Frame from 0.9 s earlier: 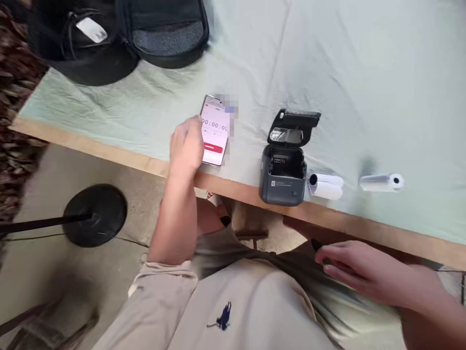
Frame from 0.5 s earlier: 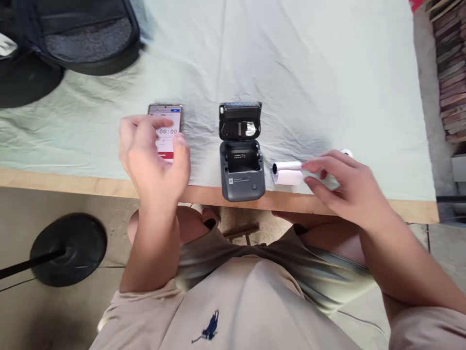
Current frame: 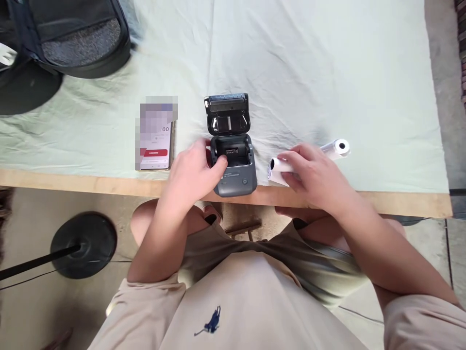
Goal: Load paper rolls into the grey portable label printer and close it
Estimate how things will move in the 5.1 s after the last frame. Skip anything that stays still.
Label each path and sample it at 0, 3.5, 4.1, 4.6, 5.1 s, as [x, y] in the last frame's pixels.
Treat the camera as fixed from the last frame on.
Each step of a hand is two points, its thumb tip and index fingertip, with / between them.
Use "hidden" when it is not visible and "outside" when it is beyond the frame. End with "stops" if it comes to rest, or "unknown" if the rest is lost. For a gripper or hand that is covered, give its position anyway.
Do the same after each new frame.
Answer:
grey portable label printer: [233, 162] [252, 157] [258, 158] [252, 157] [250, 156]
white paper roll with wide black core: [281, 170] hidden [309, 150] [303, 149] [296, 151]
left hand: [221, 157]/[215, 149] [236, 137]/[241, 130] [244, 139]/[244, 127] [228, 138]/[232, 117] [240, 135]/[232, 118]

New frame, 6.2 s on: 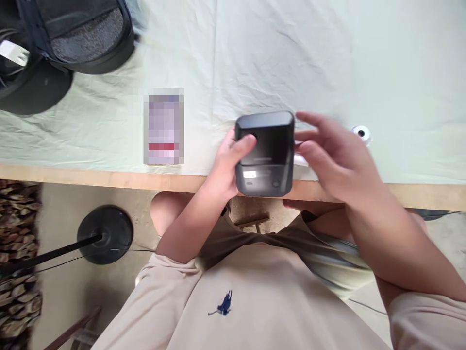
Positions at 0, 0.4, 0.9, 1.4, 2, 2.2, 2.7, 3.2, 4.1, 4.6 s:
grey portable label printer: [264, 155] [250, 133] [255, 137] [257, 138] [260, 139] [259, 142] [260, 139] [260, 139] [259, 138] [266, 139]
white paper roll with wide black core: [299, 158] [300, 149] [303, 147] [299, 142] [291, 131] [277, 130] [295, 121] [271, 130] [260, 136] [266, 160]
left hand: [254, 127]/[255, 123] [216, 118]/[232, 121] [225, 126]/[239, 125] [229, 125]/[242, 126] [239, 121]/[251, 123] [238, 121]/[251, 125] [242, 122]/[250, 126] [241, 121]/[252, 124] [261, 141]/[256, 125] [271, 156]/[255, 127]
right hand: [293, 147]/[285, 120] [299, 155]/[287, 142] [302, 153]/[291, 133] unknown

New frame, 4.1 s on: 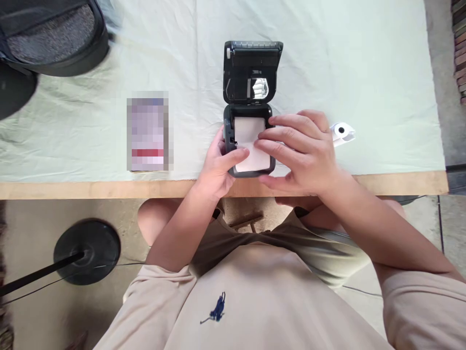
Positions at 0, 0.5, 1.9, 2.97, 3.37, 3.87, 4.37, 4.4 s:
grey portable label printer: [249, 139] [255, 140] [259, 143] [255, 142] [247, 139] stops
white paper roll with wide black core: [250, 137] [257, 160] [255, 161] [317, 103] [300, 148] [289, 153] stops
white paper roll with narrow core: [341, 133] [341, 133] [341, 133] [341, 133] [341, 133] [341, 133] [374, 103] [377, 102]
left hand: [251, 142]/[245, 126] [262, 156]/[244, 129] [222, 123]/[243, 127] [235, 131]/[246, 136] [217, 125]/[237, 130] [216, 129]/[233, 129] [219, 126]/[235, 132] [219, 126]/[235, 133]
right hand: [260, 173]/[257, 151] [282, 125]/[270, 108] [274, 145]/[288, 115] [312, 128]/[304, 82] [285, 163]/[287, 146] [328, 144]/[342, 121] [345, 129]/[376, 101] [350, 129]/[370, 105]

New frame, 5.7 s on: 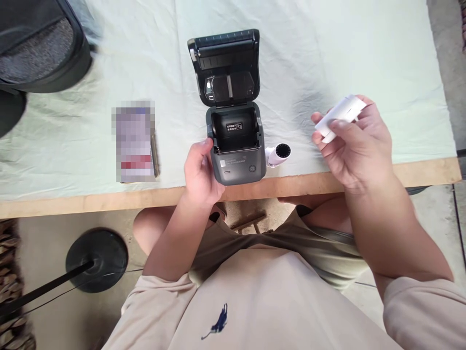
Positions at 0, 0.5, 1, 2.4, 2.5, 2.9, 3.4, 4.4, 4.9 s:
grey portable label printer: [237, 143] [240, 143] [239, 147] [244, 151] [244, 151] [241, 147] [246, 145] [240, 145] [238, 142]
white paper roll with narrow core: [340, 118] [298, 98] [235, 141] [244, 179] [244, 177] [242, 170] [249, 150] [323, 71] [305, 117]
left hand: [206, 131]/[218, 145] [219, 132]/[233, 134] [222, 134]/[230, 136] [234, 147]/[236, 137] [235, 147]/[238, 140] [214, 130]/[221, 136] [217, 133]/[237, 134] [220, 135]/[229, 140] [206, 130]/[228, 122]
right hand: [322, 125]/[348, 105] [286, 136]/[293, 88] [242, 145]/[249, 154] [255, 160]/[238, 136] [253, 161]/[238, 134] [255, 162]/[250, 131] [279, 122]/[290, 130] [315, 102]/[324, 54] [294, 129]/[297, 112]

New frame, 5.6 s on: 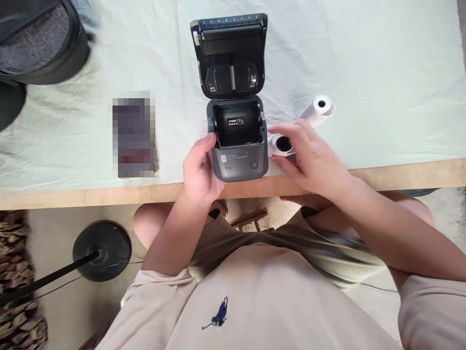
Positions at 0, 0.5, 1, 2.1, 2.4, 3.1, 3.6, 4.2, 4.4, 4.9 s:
grey portable label printer: [238, 139] [238, 139] [243, 142] [242, 142] [243, 141] [240, 144] [239, 143] [246, 147] [252, 150] [245, 146]
white paper roll with wide black core: [280, 146] [306, 128] [262, 123] [244, 144] [245, 145] [243, 169] [239, 168] [249, 144] [256, 149] [268, 124]
left hand: [208, 124]/[230, 118] [209, 128]/[227, 127] [228, 135]/[236, 130] [244, 163]/[232, 131] [245, 164]/[231, 129] [226, 135]/[232, 125] [216, 132]/[216, 143] [231, 140]/[238, 131] [239, 146]/[241, 132] [229, 137]/[235, 130]
right hand: [275, 160]/[263, 136] [285, 140]/[288, 107] [277, 140]/[247, 101] [273, 128]/[292, 36] unknown

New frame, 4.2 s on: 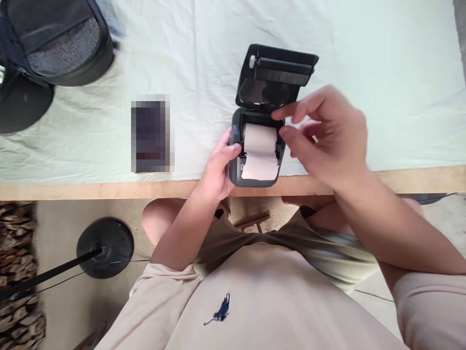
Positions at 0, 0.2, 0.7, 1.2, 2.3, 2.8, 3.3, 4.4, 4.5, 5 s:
grey portable label printer: [256, 147] [262, 150] [255, 146] [243, 138] [252, 143] [251, 144] [254, 143] [251, 143] [250, 141] [258, 148]
white paper roll with wide black core: [260, 144] [265, 149] [278, 125] [290, 130] hidden hidden [296, 146] [296, 146] [296, 146] hidden
white paper roll with narrow core: [328, 113] [328, 113] [328, 113] [328, 113] [279, 123] [257, 143] [257, 148] [251, 166] [249, 163] [262, 146]
left hand: [244, 140]/[248, 132] [251, 144]/[252, 133] [242, 137]/[246, 131] [215, 126]/[230, 138] [238, 134]/[245, 127] [235, 131]/[244, 129] [258, 158]/[245, 131] [228, 134]/[229, 141] [223, 132]/[232, 136] [246, 140]/[248, 133]
right hand: [278, 129]/[289, 129] [272, 150]/[263, 136] [283, 141]/[283, 110] [274, 145]/[275, 128] [278, 130]/[271, 111] [267, 145]/[263, 152] [289, 120]/[302, 47] [265, 156]/[261, 120] [268, 146]/[273, 122] [273, 145]/[261, 130]

